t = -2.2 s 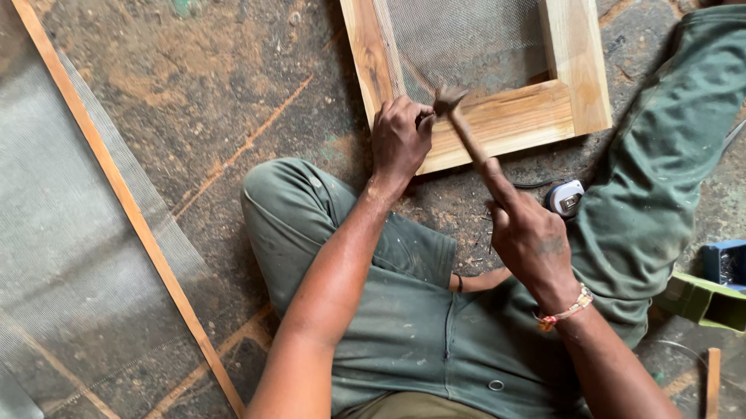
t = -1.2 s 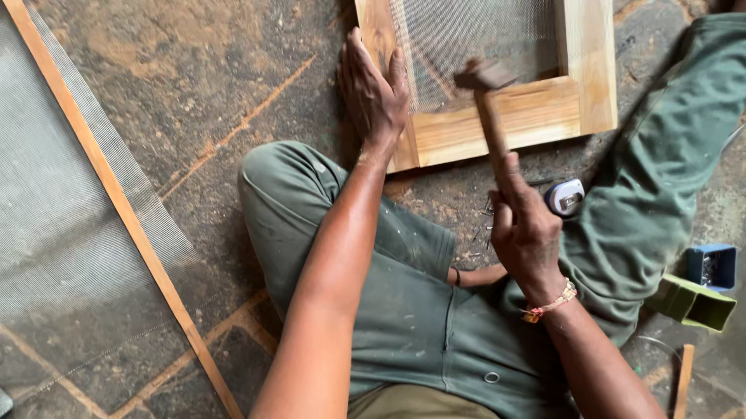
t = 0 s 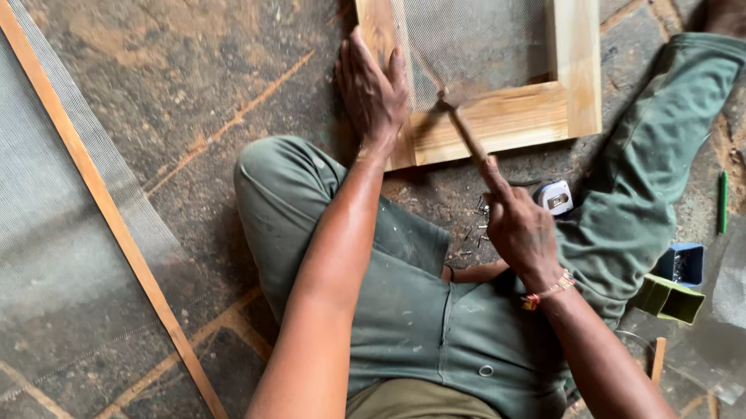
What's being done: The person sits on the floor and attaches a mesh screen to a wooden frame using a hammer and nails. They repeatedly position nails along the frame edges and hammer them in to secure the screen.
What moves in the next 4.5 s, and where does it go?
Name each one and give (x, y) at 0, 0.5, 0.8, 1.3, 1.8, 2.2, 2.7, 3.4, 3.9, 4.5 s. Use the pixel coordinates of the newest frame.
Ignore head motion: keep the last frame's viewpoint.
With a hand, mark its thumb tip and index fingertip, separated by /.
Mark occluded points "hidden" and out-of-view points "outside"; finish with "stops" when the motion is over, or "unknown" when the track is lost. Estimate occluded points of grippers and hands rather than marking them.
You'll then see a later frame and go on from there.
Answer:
wooden-handled hammer: (472, 144) (490, 141) (446, 214) (460, 251) stops
small metal nail: hidden hidden hidden hidden hidden hidden (518, 163) (504, 149) (505, 147) hidden
left hand: (398, 53)/(353, 29) (399, 53)/(356, 29) (399, 50)/(356, 29) (399, 48)/(345, 28) (398, 48)/(344, 29) (483, 133)/(485, 135) (513, 159)/(513, 159) (490, 129)/(486, 128) (500, 143)/(496, 137) (465, 92)/(461, 96)
right hand: (493, 201)/(490, 158) (493, 192)/(507, 158) (460, 262)/(461, 223) (519, 195)/(519, 190) (502, 199)/(507, 202) (507, 191)/(514, 189) (528, 171)/(523, 171) (511, 154)/(516, 156) (507, 153)/(519, 150) (489, 125)/(509, 82)

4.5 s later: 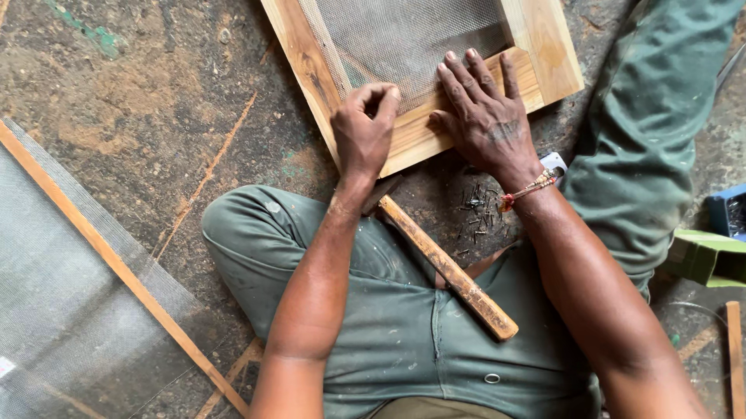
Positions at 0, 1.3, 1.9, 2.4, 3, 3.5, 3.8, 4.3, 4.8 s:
left hand: (392, 90)/(393, 92) (439, 113)/(440, 107) (438, 114)/(438, 108) (441, 114)/(440, 103) (395, 80)/(390, 79) (376, 72)/(373, 66) (405, 84)/(405, 80) (423, 89)/(424, 86) (427, 90)/(432, 82)
right hand: (431, 114)/(441, 63) (520, 49)/(521, 61) (475, 91)/(456, 65) (465, 105)/(463, 74) (459, 101)/(452, 82) (445, 95)/(456, 86) (432, 93)/(462, 94) (453, 83)/(465, 82) (452, 89)/(464, 82)

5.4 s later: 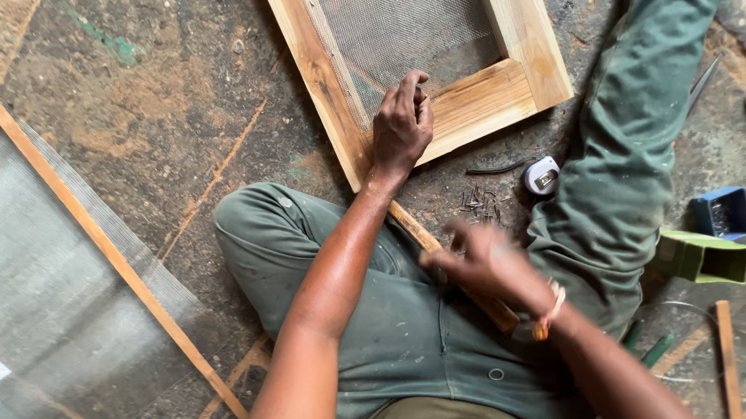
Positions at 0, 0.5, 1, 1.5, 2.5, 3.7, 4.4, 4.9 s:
wooden-handled hammer: (434, 247) (510, 152) (477, 132) (472, 128) (474, 127) (450, 130) (436, 130) (404, 138)
left hand: (421, 99)/(423, 76) (421, 100)/(422, 79) (422, 94)/(421, 85) (426, 95)/(421, 86) (430, 95)/(412, 74) (405, 122)/(402, 100) (399, 120)/(397, 96) (390, 119)/(382, 91)
right hand: (430, 259)/(448, 234) (512, 217)/(531, 184) (503, 187)/(496, 141) (495, 185)/(494, 140) (509, 184)/(499, 138) (495, 172)/(486, 135) (515, 165)/(484, 124) (512, 155)/(465, 115)

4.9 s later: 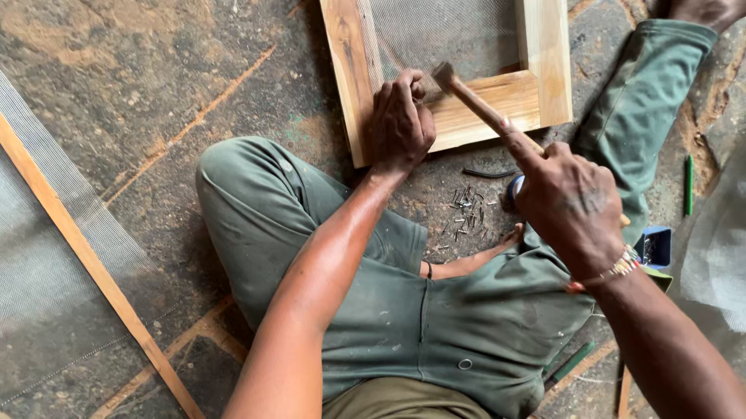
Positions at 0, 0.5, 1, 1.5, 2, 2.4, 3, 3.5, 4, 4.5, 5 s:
wooden-handled hammer: (492, 118) (489, 102) (507, 123) (496, 140) (408, 200) stops
wooden frame with mesh screen: (448, 65) (448, 65) (448, 65) (448, 65) (460, 49) (425, 45) (431, 40) (443, 60) stops
left hand: (412, 105)/(418, 74) (410, 105)/(420, 73) (415, 109)/(418, 76) (410, 111)/(416, 79) (365, 73)/(334, 48) (342, 37)/(307, 17) (441, 150)/(437, 72) (439, 145)/(434, 84) (423, 133)/(428, 88) (430, 139)/(427, 84) (429, 152)/(423, 91)
right hand: (539, 168)/(508, 120) (537, 159)/(507, 108) (525, 181)/(524, 138) (499, 186)/(515, 148) (522, 172)/(535, 169) (499, 146)/(516, 160) (481, 87)/(477, 105) (477, 88)/(479, 105) (472, 106)/(463, 85) (446, 143)/(469, 90) (450, 140)/(466, 99)

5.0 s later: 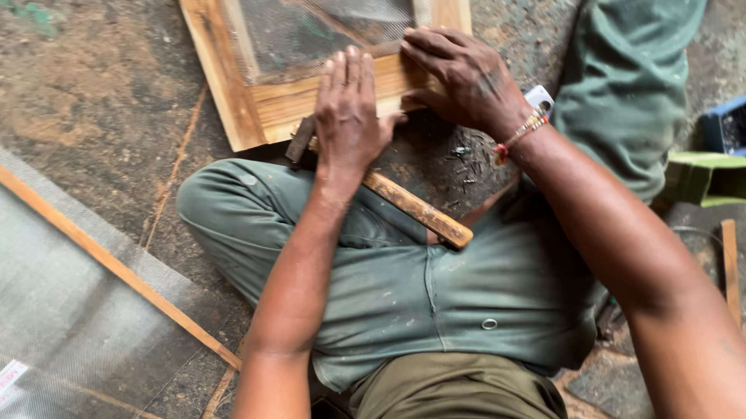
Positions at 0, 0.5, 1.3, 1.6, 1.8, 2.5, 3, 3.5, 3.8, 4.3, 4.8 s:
wooden-handled hammer: (382, 189) (382, 189) (382, 189) (382, 189) (382, 189) (382, 189) (382, 189) (382, 189) (382, 189) (391, 179) (410, 175)
small metal nail: hidden hidden hidden hidden hidden (363, 48) (361, 42) (363, 55) (368, 50) (377, 42) (379, 38)
left hand: (399, 113)/(361, 54) (444, 156)/(443, 154) (455, 154)/(455, 157) (447, 144)/(444, 137) (373, 81)/(374, 80) (359, 46)/(359, 42) (357, 45)/(360, 24) (360, 54)/(362, 39) (368, 64)/(368, 50) (373, 44)/(367, 19) (373, 41)/(368, 16)
right hand: (408, 99)/(407, 44) (425, 84)/(411, 51) (432, 82)/(415, 46) (423, 82)/(409, 46) (410, 86)/(401, 47) (391, 102)/(383, 45) (393, 102)/(389, 47) (392, 109)/(388, 54) (412, 114)/(395, 59) (404, 212)/(425, 198) (432, 212)/(438, 191)

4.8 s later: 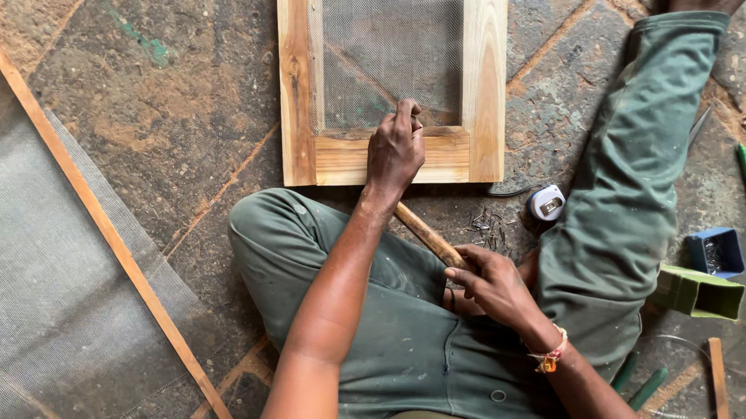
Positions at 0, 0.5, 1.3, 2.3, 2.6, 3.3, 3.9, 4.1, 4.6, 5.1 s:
wooden-handled hammer: (429, 237) (493, 194) (466, 157) (471, 157) (470, 158) (460, 149) (463, 155) (487, 147) (478, 145) (487, 155)
left hand: (414, 127)/(415, 109) (417, 126)/(416, 107) (415, 122)/(413, 111) (440, 164)/(397, 117) (432, 177)/(401, 119) (436, 175)/(403, 118) (436, 175)/(400, 116) (437, 172)/(394, 113) stops
right hand: (448, 272)/(453, 255) (492, 239)/(498, 220) (492, 206)/(483, 170) (496, 204)/(486, 168) (492, 202)/(487, 169) (488, 200)/(478, 168) (486, 204)/(480, 171) (497, 195)/(492, 176) (502, 189)/(493, 159) (513, 189)/(490, 159)

